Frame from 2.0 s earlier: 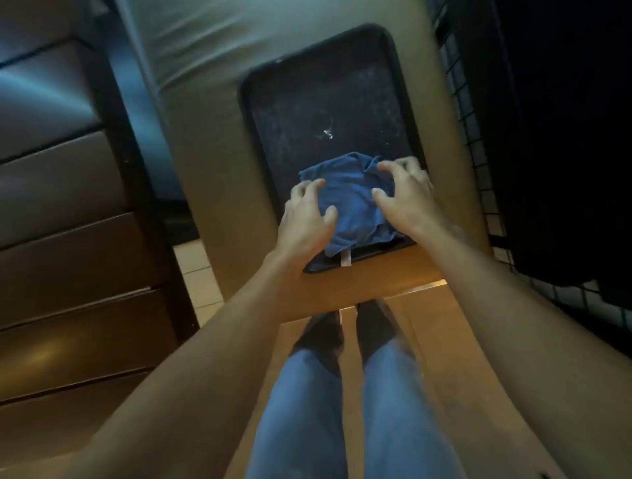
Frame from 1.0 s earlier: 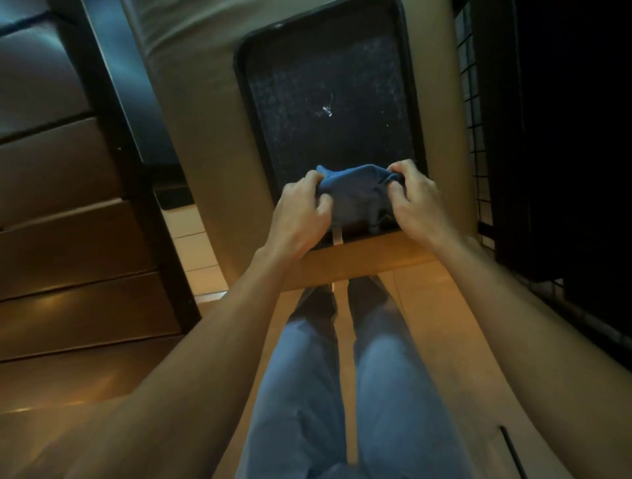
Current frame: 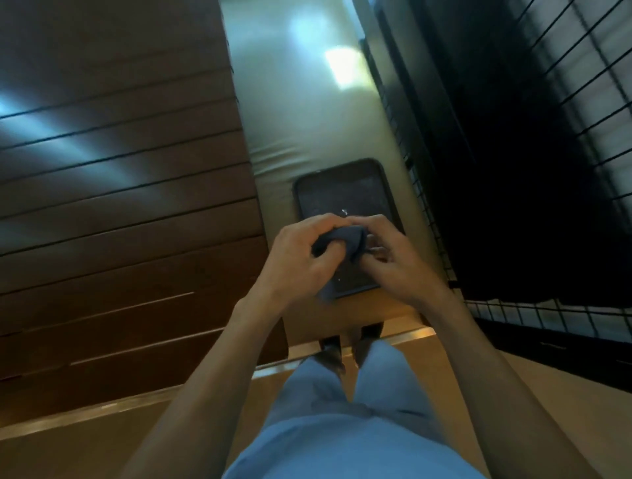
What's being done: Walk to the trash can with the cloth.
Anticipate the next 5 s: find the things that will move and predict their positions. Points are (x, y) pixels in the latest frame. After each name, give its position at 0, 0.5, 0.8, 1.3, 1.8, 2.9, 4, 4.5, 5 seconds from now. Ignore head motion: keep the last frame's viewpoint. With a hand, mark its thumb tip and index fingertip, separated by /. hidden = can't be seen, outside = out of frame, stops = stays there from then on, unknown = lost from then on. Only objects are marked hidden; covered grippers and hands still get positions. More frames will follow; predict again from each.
blue cloth: (346, 247) (342, 305) (344, 399) outside outside outside outside outside outside
left hand: (342, 240)/(355, 230) (321, 289)/(321, 273) (309, 369)/(300, 358) outside outside outside outside outside outside
right hand: (355, 255)/(342, 225) (366, 295)/(360, 295) (377, 366)/(364, 358) outside outside outside outside outside outside

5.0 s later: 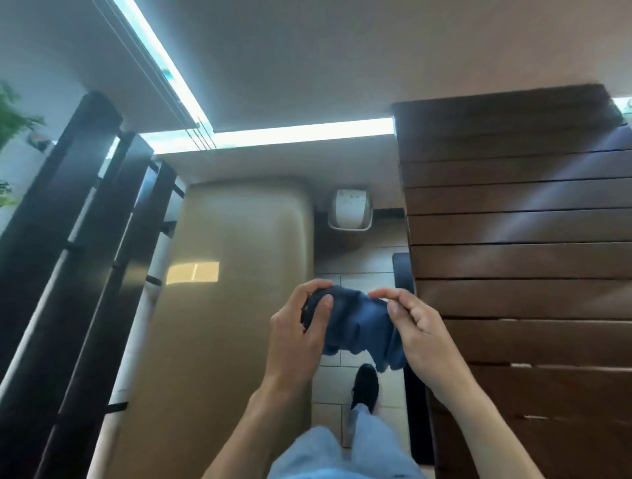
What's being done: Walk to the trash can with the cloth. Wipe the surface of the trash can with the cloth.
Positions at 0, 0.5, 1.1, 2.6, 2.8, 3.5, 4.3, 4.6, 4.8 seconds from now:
blue cloth: (355, 324) (359, 210) (357, 154) (354, 183) (354, 187) (343, 205) (346, 197) stops
left hand: (326, 298)/(329, 285) (334, 188)/(338, 179) (341, 137)/(345, 132) (347, 175)/(350, 174) (346, 180)/(349, 178) (344, 210)/(344, 196) (346, 190)/(350, 182) (351, 194)/(351, 188) (359, 197)/(361, 190)
right hand: (391, 301)/(369, 298) (386, 196)/(377, 190) (367, 153)/(369, 151) (364, 183)/(363, 182) (364, 185)/(362, 185) (349, 197)/(347, 196) (353, 213)/(370, 197) (357, 208)/(369, 196) (360, 209)/(369, 196)

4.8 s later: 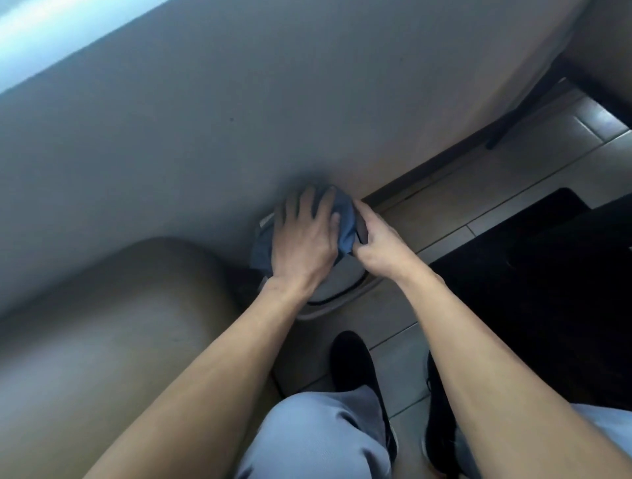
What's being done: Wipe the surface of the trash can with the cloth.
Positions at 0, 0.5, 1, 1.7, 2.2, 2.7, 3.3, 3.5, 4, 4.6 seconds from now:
blue cloth: (308, 231) (308, 245) (296, 241) (298, 240) (300, 245) (291, 242) (282, 246) (293, 256) (290, 247) (285, 252)
left hand: (331, 214)/(322, 191) (331, 237)/(329, 217) (320, 231)/(305, 209) (330, 236)/(310, 210) (324, 239)/(316, 219) (296, 227)/(290, 207) (292, 228)/(281, 209) (315, 255)/(306, 225) (310, 241)/(303, 215) (296, 244)/(287, 218)
right hand: (347, 240)/(349, 195) (329, 190)/(318, 191) (323, 197)/(312, 196) (336, 187)/(316, 196) (339, 196)/(320, 202) (331, 198)/(319, 199) (328, 202)/(315, 203) (325, 204)/(313, 206) (329, 204)/(318, 208) (328, 209)/(313, 208)

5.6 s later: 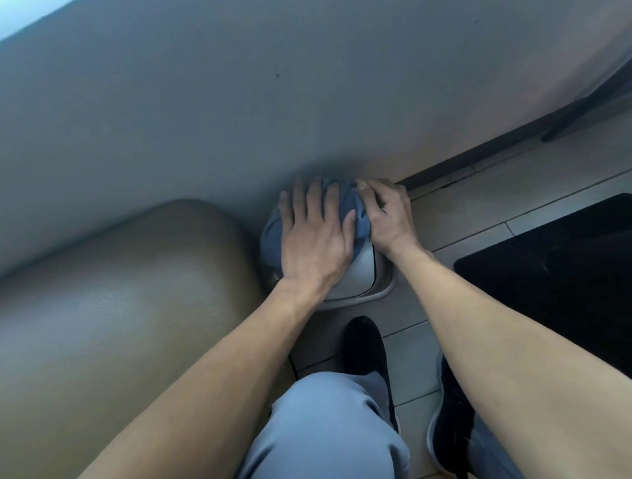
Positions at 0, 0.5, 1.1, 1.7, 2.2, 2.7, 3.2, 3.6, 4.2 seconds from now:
blue cloth: (316, 223) (318, 213) (339, 218) (337, 215) (331, 209) (336, 208) (330, 213) (330, 228) (323, 222)
left hand: (347, 212)/(325, 188) (331, 200)/(312, 181) (373, 211)/(365, 183) (364, 204)/(353, 179) (351, 188)/(337, 177) (364, 183)/(352, 176) (349, 198)/(343, 180) (337, 237)/(346, 206) (324, 229)/(328, 199)
right hand: (363, 184)/(350, 188) (382, 179)/(364, 176) (392, 179)/(377, 180) (392, 178)/(377, 180) (389, 179)/(375, 182) (390, 179)/(377, 179) (390, 180)/(377, 182) (386, 182)/(372, 180) (384, 180)/(371, 178)

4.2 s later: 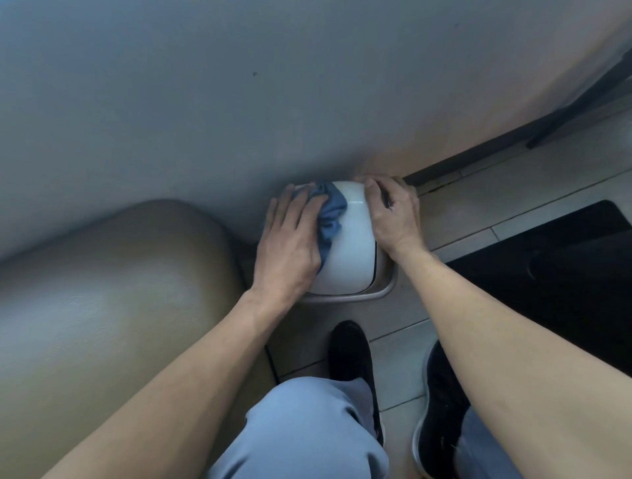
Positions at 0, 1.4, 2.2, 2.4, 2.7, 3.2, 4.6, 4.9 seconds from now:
blue cloth: (306, 223) (313, 218) (296, 225) (318, 222) (303, 226) (316, 222) (328, 237) (329, 227)
left hand: (307, 230)/(313, 200) (332, 220)/(332, 191) (298, 213)/(294, 191) (338, 218)/(339, 192) (303, 214)/(301, 190) (335, 208)/(331, 185) (356, 261)/(352, 210) (364, 241)/(353, 199)

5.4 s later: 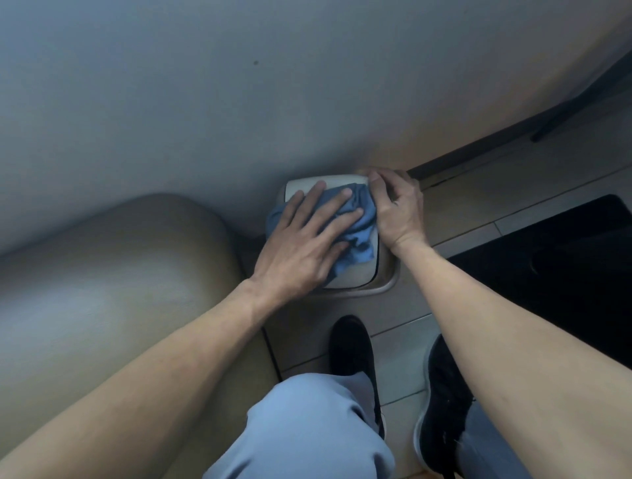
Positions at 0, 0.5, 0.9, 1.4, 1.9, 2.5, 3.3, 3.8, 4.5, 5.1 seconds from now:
blue cloth: (326, 227) (327, 243) (322, 252) (319, 256) (317, 256) (319, 259) (319, 262) (317, 261) (315, 274) (314, 264)
left hand: (343, 237)/(351, 205) (345, 264)/(357, 218) (323, 271)/(360, 247) (317, 281)/(351, 271) (347, 279)/(357, 275) (335, 281)/(353, 270) (339, 271)/(351, 261) (355, 268)/(357, 259) (329, 277)/(329, 268) (315, 276)/(325, 258)
right hand: (374, 176)/(360, 174) (373, 175)/(360, 172) (372, 175)/(359, 171) (370, 174)/(357, 171) (369, 175)/(358, 171) (369, 174)/(357, 172) (370, 174)/(357, 170) (363, 176)/(351, 172) stops

